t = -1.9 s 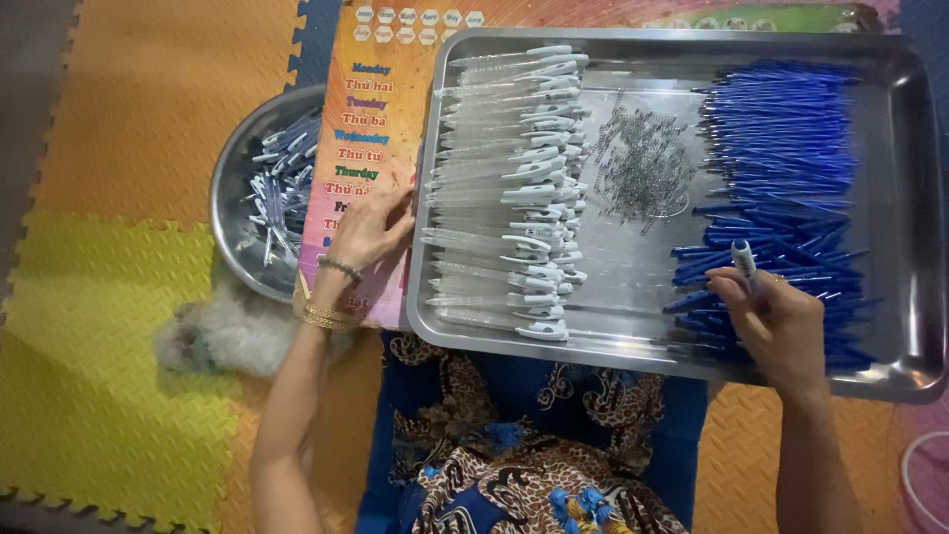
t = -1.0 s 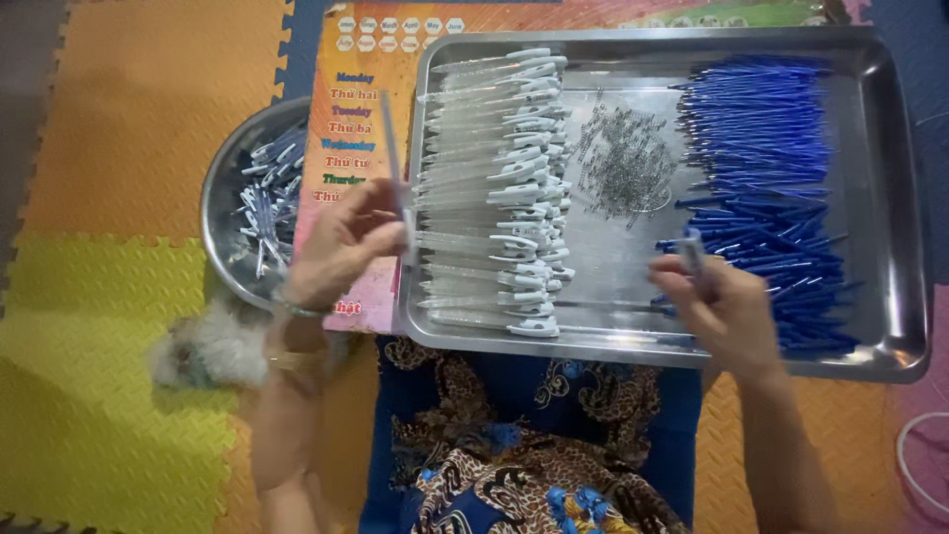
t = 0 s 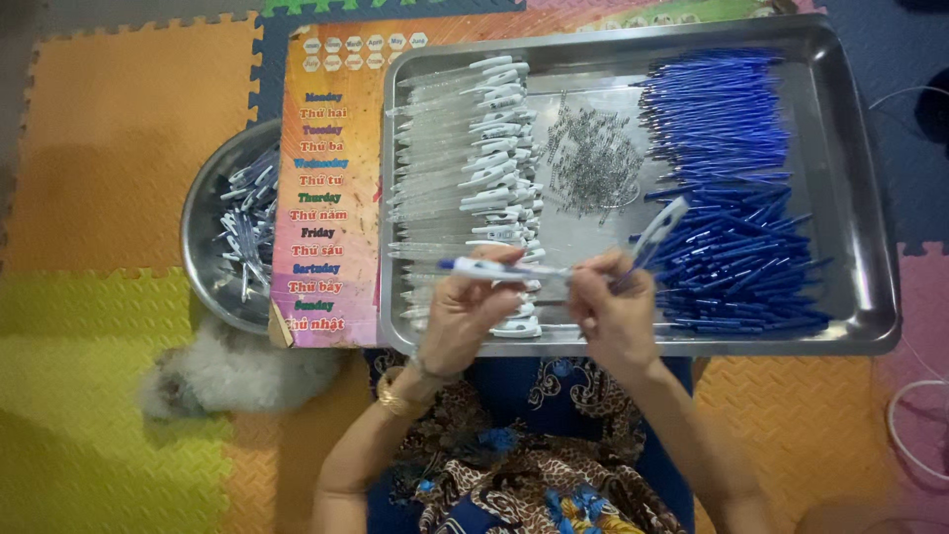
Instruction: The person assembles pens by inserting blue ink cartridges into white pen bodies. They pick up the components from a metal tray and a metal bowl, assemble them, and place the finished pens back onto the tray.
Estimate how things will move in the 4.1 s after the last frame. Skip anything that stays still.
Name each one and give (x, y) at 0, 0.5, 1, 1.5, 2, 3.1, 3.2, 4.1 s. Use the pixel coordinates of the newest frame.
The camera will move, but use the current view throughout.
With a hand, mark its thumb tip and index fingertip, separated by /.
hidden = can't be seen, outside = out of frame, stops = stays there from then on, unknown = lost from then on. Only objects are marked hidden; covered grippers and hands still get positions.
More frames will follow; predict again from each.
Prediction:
white and clear pen with blue button: (647, 246) (568, 291) (575, 296) (631, 233) (697, 234) (674, 270) (669, 278) (618, 187)
white and clear pen body: (512, 271) (478, 255) (488, 252) (568, 282) (544, 270) (542, 257) (539, 257) (543, 274)
left hand: (521, 303)/(518, 255) (482, 261)/(497, 222) (501, 264)/(509, 223) (550, 295)/(568, 269) (538, 260)/(568, 257) (542, 255)/(561, 243) (540, 255)/(556, 241) (542, 266)/(566, 249)
right hand: (573, 275)/(583, 276) (520, 325)/(518, 311) (526, 330)/(524, 315) (572, 277)/(584, 234) (709, 226)/(632, 236) (571, 259)/(589, 259) (559, 258)/(580, 259) (568, 223)/(566, 226)

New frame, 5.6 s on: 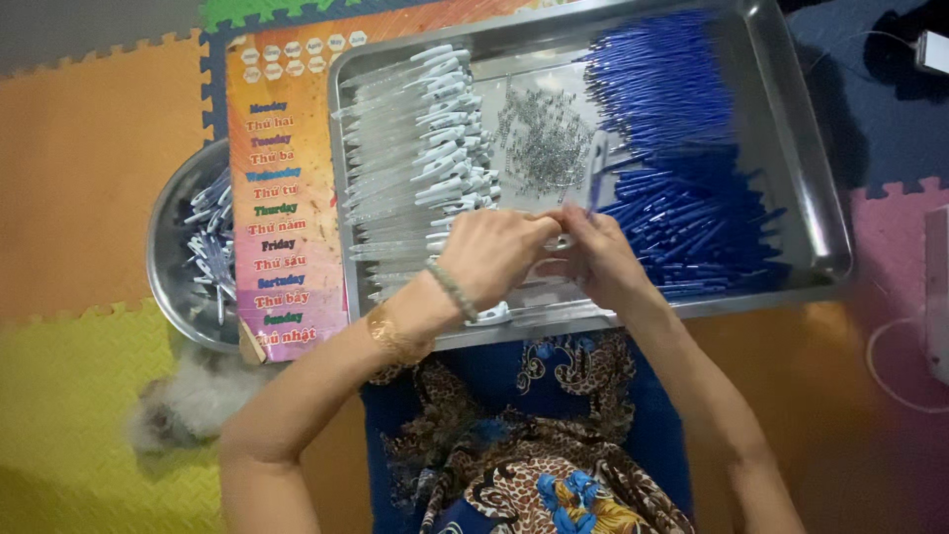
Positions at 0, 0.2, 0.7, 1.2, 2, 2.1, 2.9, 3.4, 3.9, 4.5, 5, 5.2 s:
white and clear pen with blue button: (595, 185) (586, 187) (642, 174) (702, 152) (725, 93) (719, 87) (650, 105) (601, 139) (591, 165) (638, 166) (612, 194) (608, 202)
white and clear pen body: hidden hidden (502, 220) (499, 200) (538, 158) (540, 145) (524, 125) (550, 180) (520, 200) hidden hidden hidden
thin blue ink cartridge: hidden hidden (574, 219) (604, 200) hidden hidden hidden hidden hidden hidden hidden hidden
left hand: (538, 250)/(538, 246) (538, 243)/(525, 253) (504, 228)/(523, 208) (508, 209)/(527, 184) (535, 164)/(528, 170) (537, 150)/(526, 159) (517, 139)/(515, 137) (557, 188)/(572, 166) (515, 220)/(532, 195) (413, 221)/(415, 202) (425, 308)/(433, 295) (422, 313)/(421, 290)
right hand: (563, 203)/(538, 215) (555, 205)/(540, 222) (591, 212)/(583, 212) (643, 196)/(637, 192) (684, 127)/(682, 130) (690, 119)/(683, 124) (657, 138)/(655, 123) (604, 176)/(599, 171) (597, 206)/(591, 189) (607, 186)/(595, 206) (580, 213)/(574, 228) (580, 221)/(573, 235)

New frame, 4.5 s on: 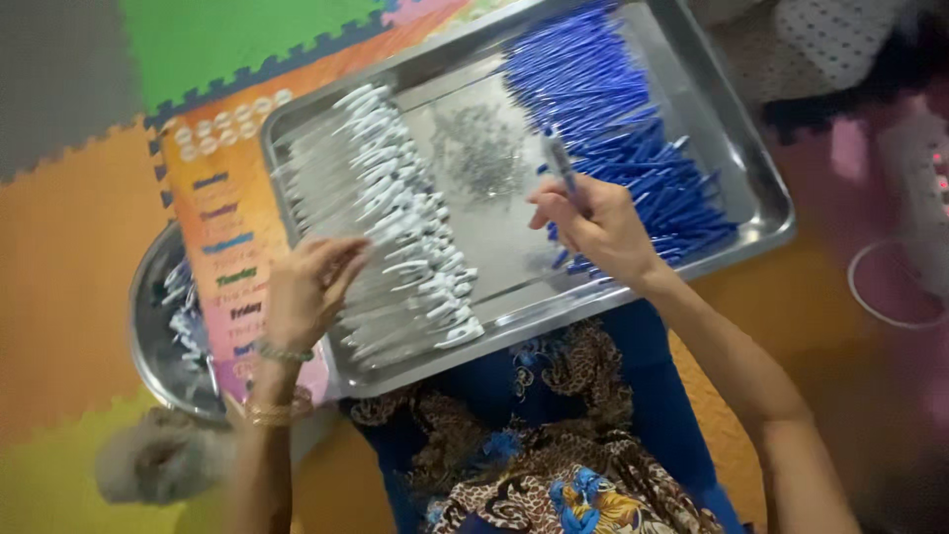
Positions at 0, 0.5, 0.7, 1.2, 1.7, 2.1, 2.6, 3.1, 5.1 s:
white and clear pen with blue button: (564, 171) (549, 201) (548, 208) (568, 228) (561, 232) (554, 238) (570, 238) (567, 239) (525, 245)
white and clear pen with blue button: hidden hidden hidden (175, 380) (218, 337) (250, 306) (287, 268) hidden hidden
left hand: (370, 265)/(369, 246) (404, 344)/(408, 330) (401, 350)/(395, 329) (212, 383)/(179, 378) (329, 324)/(314, 279) (324, 316)/(317, 266) (301, 292)/(280, 246) (308, 263)/(294, 227) unknown
right hand: (540, 195)/(535, 216) (524, 224)/(522, 239) (526, 232)/(523, 246) (543, 249)/(536, 257) (538, 256)/(532, 261) (533, 257)/(527, 265) (548, 259)/(542, 264) (548, 261)/(539, 269) (507, 277)/(500, 288)

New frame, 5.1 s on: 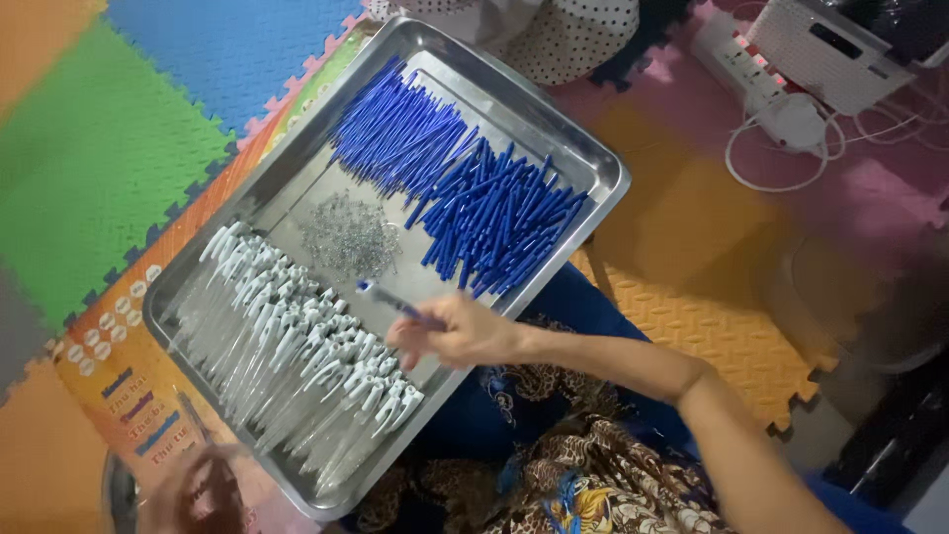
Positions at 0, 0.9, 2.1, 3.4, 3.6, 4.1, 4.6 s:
white and clear pen with blue button: (400, 306) (410, 308) (452, 284) (463, 345) (479, 267) (392, 230) (456, 167)
white and clear pen body: hidden (364, 354) (368, 353) (387, 350) (383, 339) (394, 339) (407, 346)
blue plastic pen plunger: hidden (294, 303) (331, 307) (352, 285) (360, 284) (393, 295) (449, 283)
right hand: (396, 342)/(398, 354) (411, 393)/(383, 363) (385, 340)/(394, 324) (389, 347)/(393, 353) (403, 286)/(412, 307) (378, 270)/(391, 290) (441, 206)/(442, 221)

